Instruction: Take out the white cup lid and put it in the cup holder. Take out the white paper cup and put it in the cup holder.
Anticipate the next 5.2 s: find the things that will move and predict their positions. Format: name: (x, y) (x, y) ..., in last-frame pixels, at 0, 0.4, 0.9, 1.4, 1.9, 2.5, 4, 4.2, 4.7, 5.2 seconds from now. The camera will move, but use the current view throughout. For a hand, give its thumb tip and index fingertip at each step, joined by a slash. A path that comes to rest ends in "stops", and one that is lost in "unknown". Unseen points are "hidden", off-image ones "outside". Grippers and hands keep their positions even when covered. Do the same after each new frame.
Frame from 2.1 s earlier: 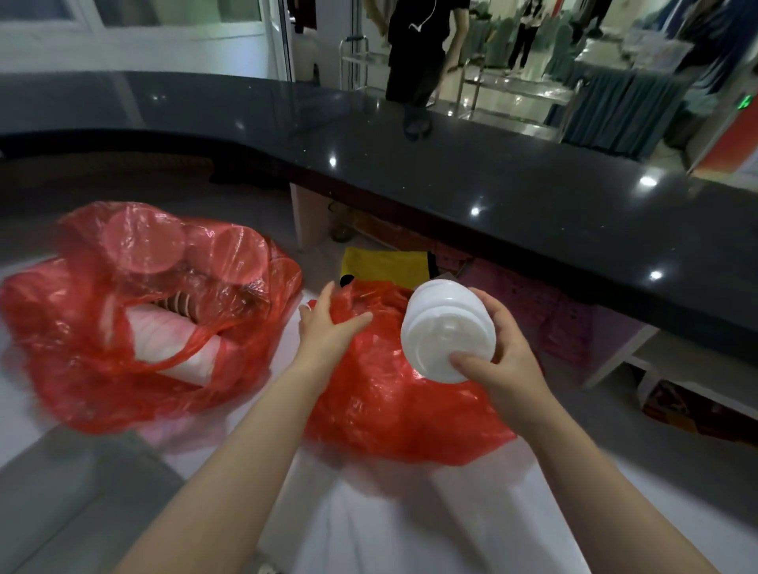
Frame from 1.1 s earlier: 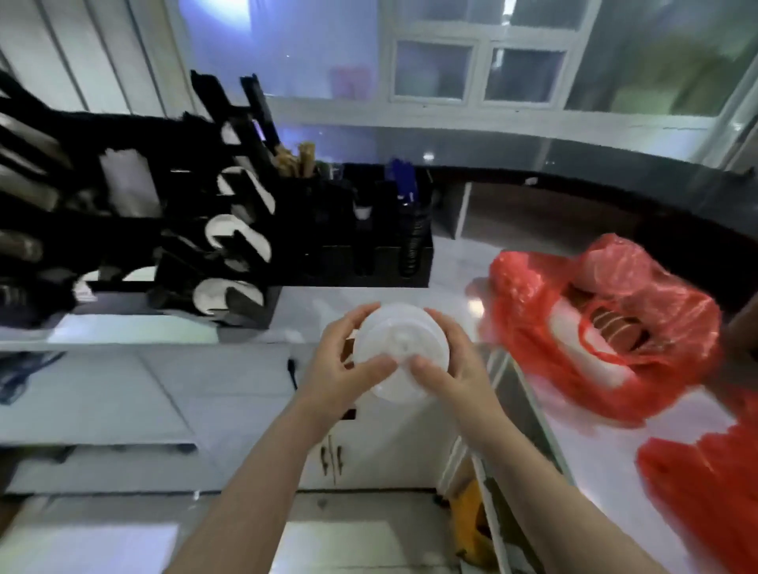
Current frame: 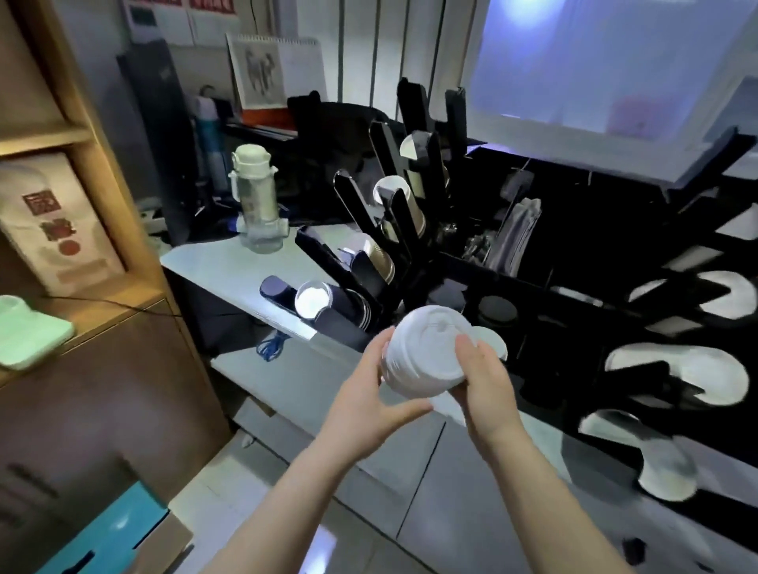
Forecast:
stack of white cup lids: (426, 350) (435, 282) (430, 267) (431, 274) (428, 287) (427, 287) (431, 298) hidden hidden hidden
left hand: (435, 403)/(408, 328) (436, 325)/(425, 279) (428, 320)/(410, 271) (429, 330)/(412, 278) (407, 316)/(416, 284) (413, 323)/(420, 286) outside outside unknown
right hand: (453, 334)/(440, 338) (459, 282)/(459, 276) (419, 309)/(449, 252) (419, 308)/(458, 264) (426, 320)/(446, 286) (423, 326)/(430, 288) outside unknown

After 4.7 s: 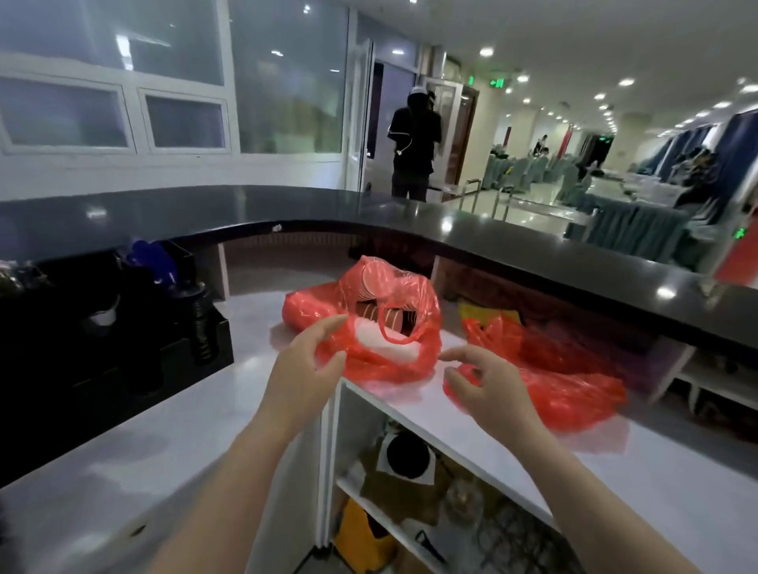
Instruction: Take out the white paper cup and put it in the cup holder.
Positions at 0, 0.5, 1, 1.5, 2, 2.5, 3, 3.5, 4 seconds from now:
long stack of white paper cups: (381, 340) (381, 340) (381, 340) (381, 340) (371, 338) (386, 312) (402, 313) (407, 313) (407, 320)
left hand: (341, 354)/(348, 315) (349, 321)/(354, 303) (358, 340)/(350, 305) (326, 321)/(313, 303) (311, 327)/(304, 306) (308, 320)/(302, 312) (319, 315)/(315, 308) (306, 322)/(318, 306) (334, 323)/(340, 315)
right hand: (445, 369)/(436, 357) (413, 356)/(406, 348) (421, 371)/(423, 348) (423, 360)/(418, 334) (409, 370)/(420, 344) (425, 333)/(432, 310) (444, 321)/(455, 313) (458, 307)/(456, 313) (463, 313)/(459, 316)

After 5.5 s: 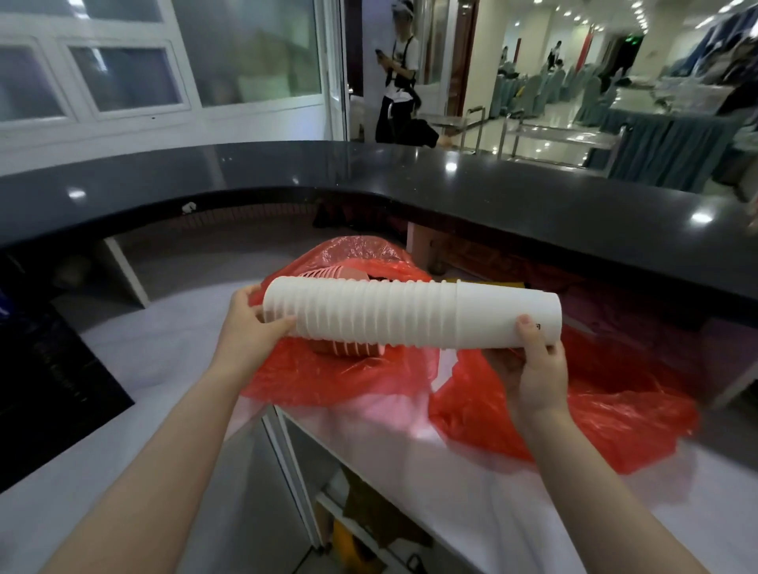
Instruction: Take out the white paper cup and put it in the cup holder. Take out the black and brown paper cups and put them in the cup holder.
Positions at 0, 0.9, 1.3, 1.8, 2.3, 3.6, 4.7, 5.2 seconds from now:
long stack of white paper cups: (412, 314) (24, 491) hidden hidden hidden hidden hidden hidden
left hand: (295, 318)/(264, 288) outside unknown
right hand: (518, 318)/(521, 310) (293, 420)/(300, 363) unknown

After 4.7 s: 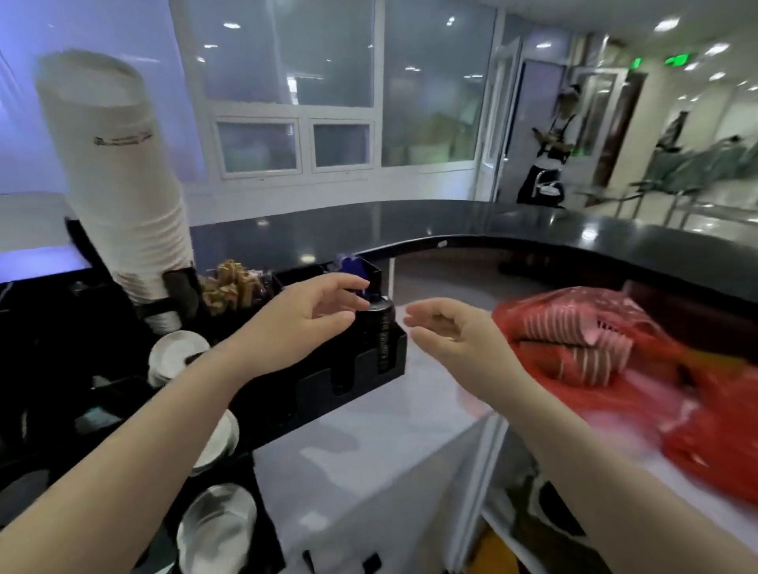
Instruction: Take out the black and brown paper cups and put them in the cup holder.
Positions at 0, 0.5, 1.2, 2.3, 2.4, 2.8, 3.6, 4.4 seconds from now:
stack of black ribbed paper cups: hidden hidden hidden (594, 345) (594, 345) (589, 343) (604, 291) (551, 351)
red plastic bag: (586, 355) (586, 355) (562, 353) (555, 376) (553, 383) (554, 380) (596, 343) (596, 343)
left hand: (351, 315)/(373, 285) (575, 320)/(593, 305) (557, 316)/(548, 300) (562, 320)/(556, 309) (561, 321)/(556, 315) (549, 315)/(543, 307) (611, 289)/(605, 263) (577, 357)/(552, 326)
right hand: (409, 332)/(403, 313) (689, 359)/(679, 346) (645, 353)/(655, 325) (627, 331)/(622, 329) (629, 343)/(625, 341) (612, 336)/(627, 347) (632, 275)/(627, 274) (624, 378)/(609, 371)

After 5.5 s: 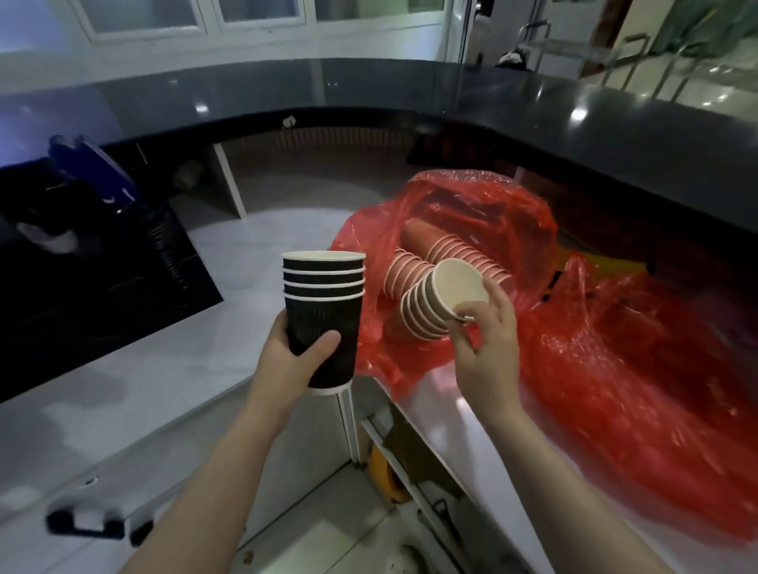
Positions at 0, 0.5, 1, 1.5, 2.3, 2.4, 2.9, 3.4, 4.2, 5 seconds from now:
stack of black ribbed paper cups: (323, 317) (317, 361) (125, 482) hidden hidden hidden hidden hidden hidden hidden
stack of brown ribbed paper cups: (436, 303) (434, 325) (296, 306) outside hidden hidden hidden hidden hidden hidden
left hand: (334, 336)/(316, 303) (277, 397)/(323, 351) outside/(159, 478) unknown
right hand: (449, 323)/(449, 317) (466, 357)/(477, 346) (231, 401)/(281, 303) unknown

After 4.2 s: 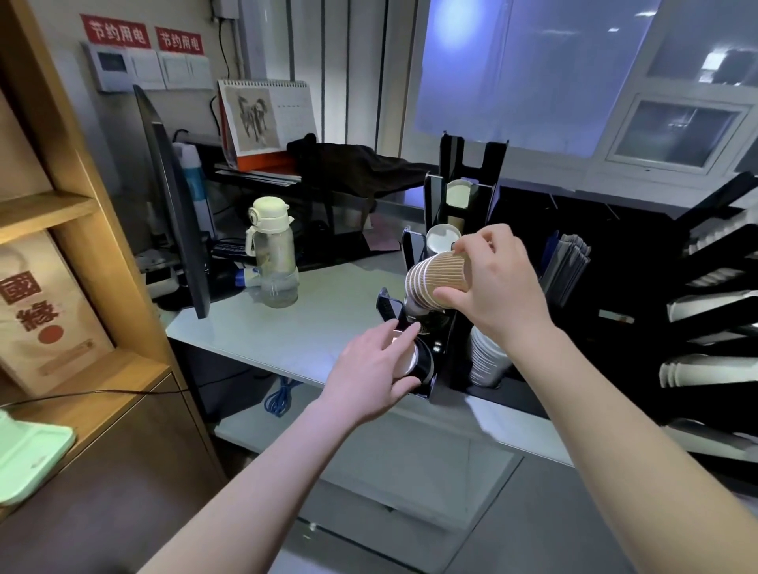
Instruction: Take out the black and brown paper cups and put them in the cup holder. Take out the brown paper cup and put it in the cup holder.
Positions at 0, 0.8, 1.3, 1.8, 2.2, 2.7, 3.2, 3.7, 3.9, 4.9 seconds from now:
stack of brown ribbed paper cups: (441, 281) (428, 293) (421, 291) (421, 291) hidden hidden hidden hidden hidden hidden
left hand: (418, 374)/(415, 317) (384, 352)/(377, 311) (386, 352)/(389, 299) (646, 470)/(676, 395) outside unknown
right hand: (440, 294)/(462, 253) (433, 300)/(413, 262) (433, 342)/(440, 283) (717, 534)/(728, 463) unknown

